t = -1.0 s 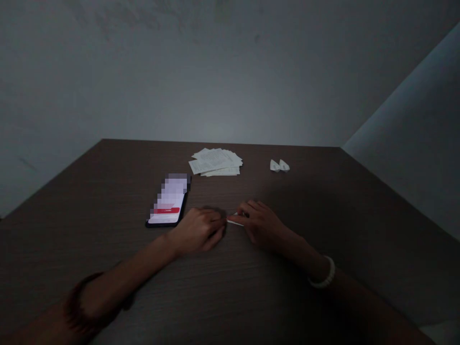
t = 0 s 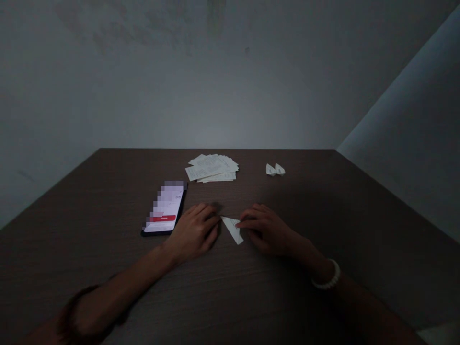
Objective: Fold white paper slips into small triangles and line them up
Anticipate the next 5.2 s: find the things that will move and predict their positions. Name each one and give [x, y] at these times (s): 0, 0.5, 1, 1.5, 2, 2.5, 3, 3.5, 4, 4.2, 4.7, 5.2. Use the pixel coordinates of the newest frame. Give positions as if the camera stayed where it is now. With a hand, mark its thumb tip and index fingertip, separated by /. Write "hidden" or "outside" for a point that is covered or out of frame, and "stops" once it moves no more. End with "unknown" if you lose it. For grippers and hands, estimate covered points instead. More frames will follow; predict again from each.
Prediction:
left hand: [217, 226]/[221, 222] [231, 249]/[233, 229] [226, 236]/[234, 228] [223, 226]/[229, 226] [224, 232]/[231, 224] [225, 231]/[231, 225] [226, 230]/[226, 233] [225, 228]/[228, 233] [224, 226]/[226, 231] [224, 226]/[226, 231] stops
right hand: [249, 232]/[237, 230] [245, 234]/[235, 227] [246, 232]/[233, 222] [244, 231]/[236, 218] [245, 226]/[239, 219] [246, 220]/[241, 218] [244, 232]/[235, 232] [245, 232]/[235, 232] [245, 233]/[234, 231] [244, 233]/[234, 233] [246, 237]/[228, 234] [246, 238]/[227, 233]

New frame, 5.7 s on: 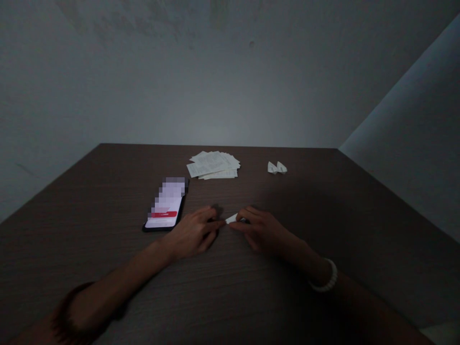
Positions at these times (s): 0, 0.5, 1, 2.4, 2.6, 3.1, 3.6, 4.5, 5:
left hand: [215, 230]/[228, 225] [215, 228]/[226, 227] [216, 227]/[226, 227] [217, 228]/[227, 223] [217, 230]/[229, 223] [218, 230]/[228, 226] [225, 227]/[225, 227] [219, 222]/[216, 225] [217, 216]/[218, 215]
right hand: [246, 231]/[231, 228] [246, 231]/[230, 227] [246, 230]/[229, 224] [246, 230]/[232, 228] [247, 231]/[232, 228] [252, 213]/[244, 206] [245, 222]/[246, 220] [246, 217]/[244, 221] [245, 216]/[241, 217]

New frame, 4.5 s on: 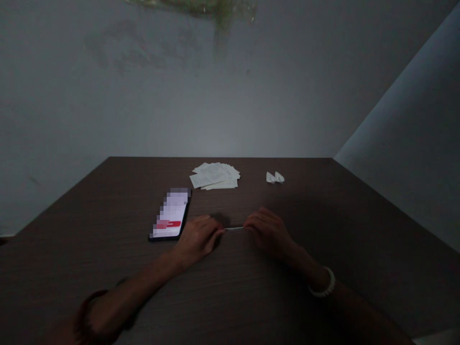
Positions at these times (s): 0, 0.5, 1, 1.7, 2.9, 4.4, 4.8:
left hand: [222, 231]/[220, 234] [220, 225]/[221, 224] [223, 225]/[223, 225] [225, 229]/[225, 228] [228, 227]/[235, 221] [230, 235]/[232, 225] [232, 235]/[236, 225]
right hand: [247, 226]/[246, 230] [246, 225]/[243, 226] [246, 227]/[242, 227] [242, 231]/[240, 227] [239, 231]/[234, 226] [240, 233]/[236, 231] [240, 227]/[239, 228]

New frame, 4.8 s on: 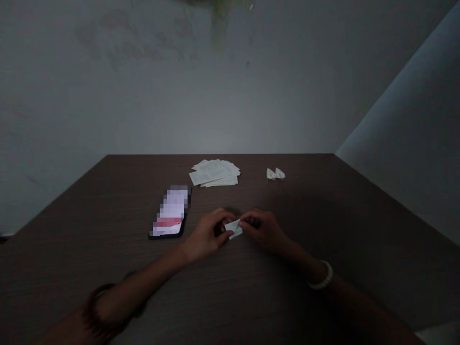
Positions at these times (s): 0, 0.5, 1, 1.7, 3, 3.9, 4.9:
folded white paper slip: [234, 228] [237, 228] [240, 225] [239, 219] [241, 222] [239, 233] [235, 231]
left hand: [233, 232]/[236, 223] [235, 226]/[234, 228] [241, 234]/[237, 220] [236, 226]/[236, 221] [236, 224]/[237, 230] [235, 225]/[232, 235] [232, 232]/[231, 225]
right hand: [240, 224]/[240, 225] [242, 222]/[240, 221] [245, 218]/[243, 221] [246, 215]/[245, 219] [244, 220]/[243, 221] [242, 223]/[243, 229] [241, 229]/[240, 227]

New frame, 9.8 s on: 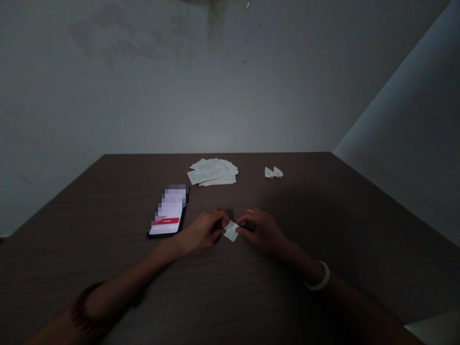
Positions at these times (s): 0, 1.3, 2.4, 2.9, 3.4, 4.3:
left hand: [222, 231]/[226, 229] [224, 240]/[227, 237] [226, 238]/[229, 243] [226, 241]/[224, 244] [230, 239]/[227, 246] [227, 245]/[235, 247]
right hand: [238, 231]/[239, 227] [249, 230]/[240, 236] [246, 235]/[244, 238] [246, 238]/[243, 238] [252, 240]/[243, 241] [241, 242]/[239, 242]

